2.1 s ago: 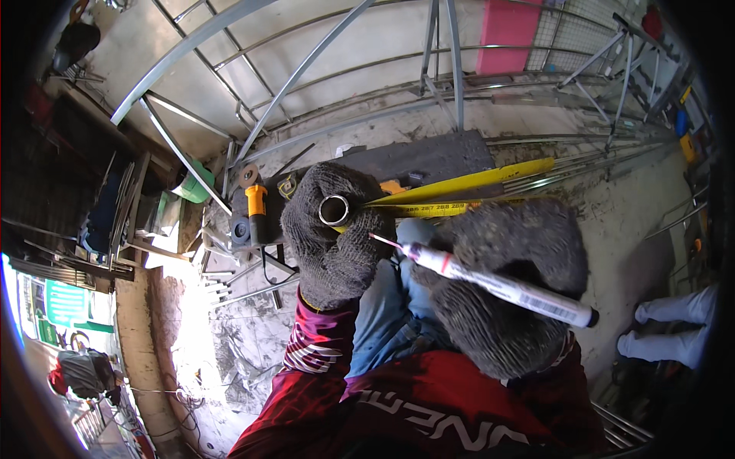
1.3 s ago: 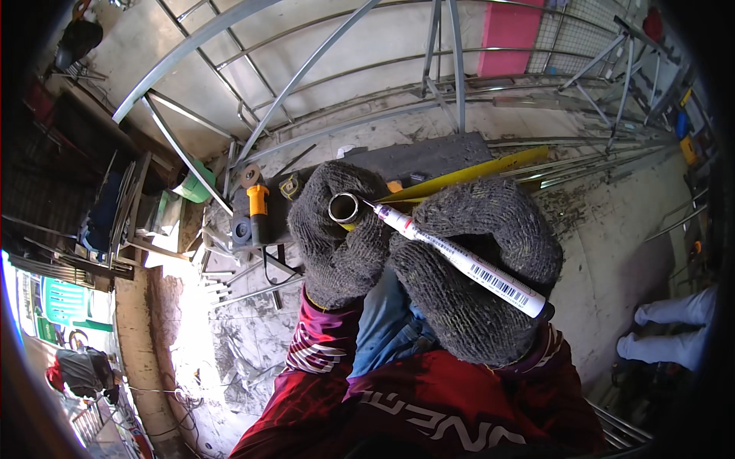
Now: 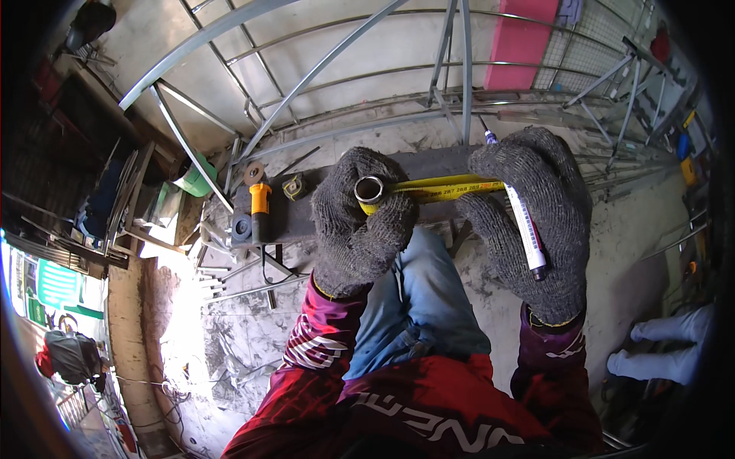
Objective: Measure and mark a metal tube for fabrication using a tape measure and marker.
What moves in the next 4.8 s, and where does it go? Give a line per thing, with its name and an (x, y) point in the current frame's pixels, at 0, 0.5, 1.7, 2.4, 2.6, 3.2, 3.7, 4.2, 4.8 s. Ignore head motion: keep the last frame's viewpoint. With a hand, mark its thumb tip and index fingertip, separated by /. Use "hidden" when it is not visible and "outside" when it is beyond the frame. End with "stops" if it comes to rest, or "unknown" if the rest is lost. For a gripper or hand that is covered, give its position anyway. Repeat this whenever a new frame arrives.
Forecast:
shiny metal tube: (370, 193) (351, 187) (307, 217) (318, 213) (323, 216) (337, 213) (348, 213) (351, 225) (344, 219)
yellow measuring tape strip: (436, 188) (447, 81) (439, 202) (414, 188) (396, 177) (388, 223) (431, 202) (401, 213) (375, 199)
white marker pen: (518, 212) (585, 148) (490, 235) (466, 223) (447, 212) (411, 260) (462, 236) (467, 236) (417, 267)
left hand: (403, 198)/(390, 186) (403, 226)/(367, 108) (236, 243)/(305, 141) (348, 203)/(334, 172) (371, 220)/(341, 156) (369, 201)/(352, 177) (358, 217)/(372, 193) (393, 208)/(387, 195) (383, 223)/(374, 197)
right hand: (480, 197)/(490, 161) (520, 130)/(524, 92) (453, 235)/(465, 223) (431, 218)/(440, 207) (406, 210)/(412, 196) (391, 253)/(392, 253) (438, 225)/(442, 227) (438, 231)/(449, 203) (382, 266)/(390, 228)

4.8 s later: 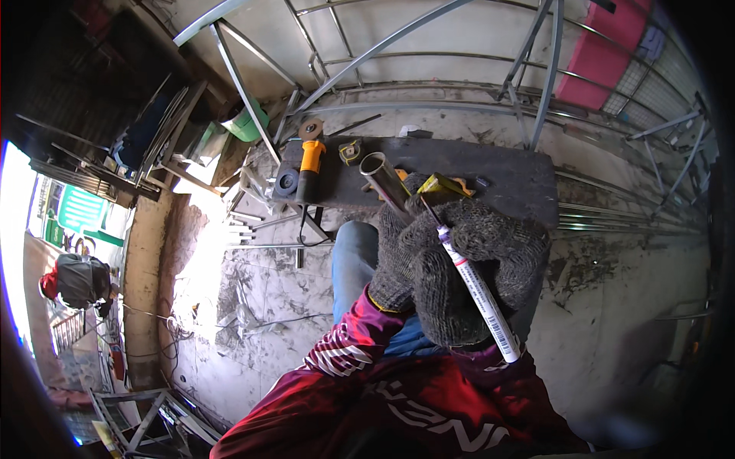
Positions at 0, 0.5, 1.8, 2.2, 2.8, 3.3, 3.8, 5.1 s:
shiny metal tube: (397, 201) (409, 209) (412, 214) stops
white marker pen: (473, 285) hidden (467, 300) (465, 297) (470, 299) (474, 290) (469, 297) (471, 297)
left hand: (441, 217)/(437, 183) (415, 232)/(426, 200) (409, 244)/(434, 204) (405, 243)/(433, 204) (409, 245)/(433, 201) (417, 237)/(435, 198) (407, 244)/(430, 202) (404, 243)/(428, 202)

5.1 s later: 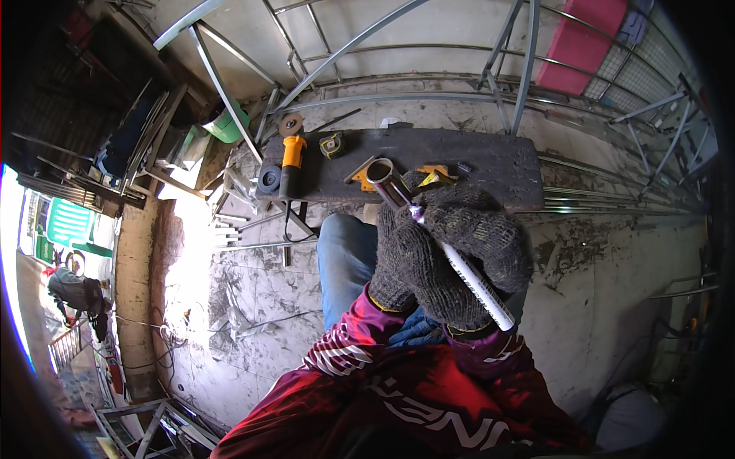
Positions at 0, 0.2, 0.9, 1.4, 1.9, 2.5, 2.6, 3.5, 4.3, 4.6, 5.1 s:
shiny metal tube: (395, 195) (398, 195) (349, 186) (333, 181) (335, 136) (459, 199) (474, 205) (369, 318) (416, 326) stops
yellow measuring tape strip: (433, 177) (434, 177) (342, 107) (286, 86) (228, 62) (379, 112) (379, 112) hidden hidden hidden hidden
white marker pen: (462, 267) (467, 262) (454, 247) (446, 229) (449, 191) (565, 249) (562, 268) (519, 197) (530, 159) (529, 164) (501, 173)
left hand: (390, 222)/(412, 181) (402, 218)/(418, 180) (246, 101)/(285, 102) (249, 122)/(198, 88) (71, 108)/(80, 93) (232, 152)/(245, 143) (279, 171)/(290, 168) (355, 297)/(370, 304) (466, 165)/(467, 156) (481, 170)/(483, 168) (467, 161)/(470, 157)
right hand: (396, 251)/(429, 227) (399, 249)/(439, 219) (426, 250)/(443, 221) (413, 223)/(426, 200) (424, 179)/(425, 166) (554, 229)/(556, 222) (553, 250)/(557, 244) (501, 182)/(497, 179) (519, 160)/(521, 153) (516, 180)/(518, 164) (507, 180)/(503, 170)

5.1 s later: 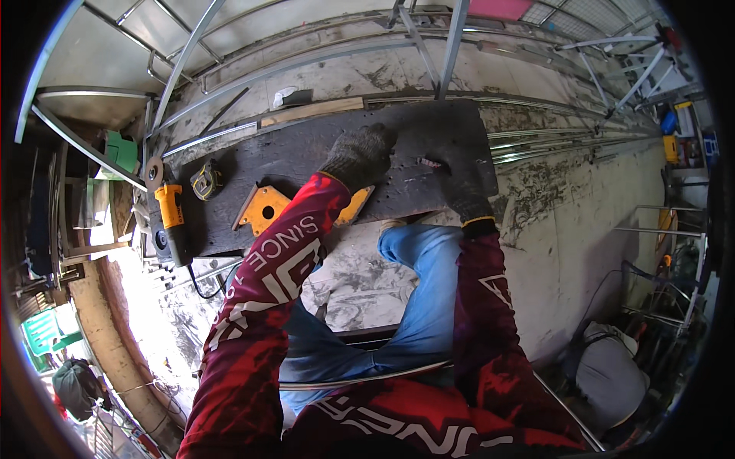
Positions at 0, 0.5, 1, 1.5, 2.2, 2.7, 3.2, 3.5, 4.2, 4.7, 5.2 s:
shiny metal tube: (367, 378) (367, 378) (367, 378) (367, 378) (324, 369) outside (426, 241) (407, 227) (165, 213) (177, 210) (183, 220)
white marker pen: (433, 163) (421, 168) (377, 134) (347, 155) stops
left hand: (382, 154)/(385, 145) (399, 168)/(404, 159) (355, 143)/(359, 136) (195, 184)/(187, 174) (277, 381)/(273, 367) unknown
right hand: (441, 166)/(434, 153) (429, 168)/(422, 158) (438, 150)/(441, 130) (457, 155)/(458, 146) (373, 380)/(371, 364) outside (464, 337)/(467, 327) (457, 320)/(457, 311) (460, 282)/(459, 280) (393, 261)/(393, 253) (273, 265)/(271, 260)

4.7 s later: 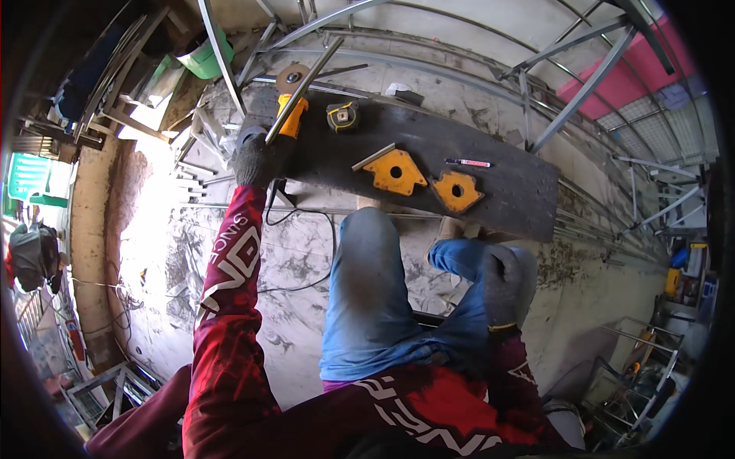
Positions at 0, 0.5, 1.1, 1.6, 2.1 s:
shiny metal tube: (279, 124) (276, 137) (239, 254) (458, 245) (419, 140)
orange and black angle grinder: (288, 119) (289, 119) (291, 250) (607, 336) (596, 371)
left hand: (283, 142)/(268, 142) (288, 162)/(271, 163) (275, 298)/(269, 290) (433, 323)/(421, 272) (530, 183)/(534, 164)
right hand: (491, 259)/(492, 252) (399, 217)/(398, 211) (285, 232)/(297, 194) (633, 340)/(640, 323) (606, 368)/(621, 359)

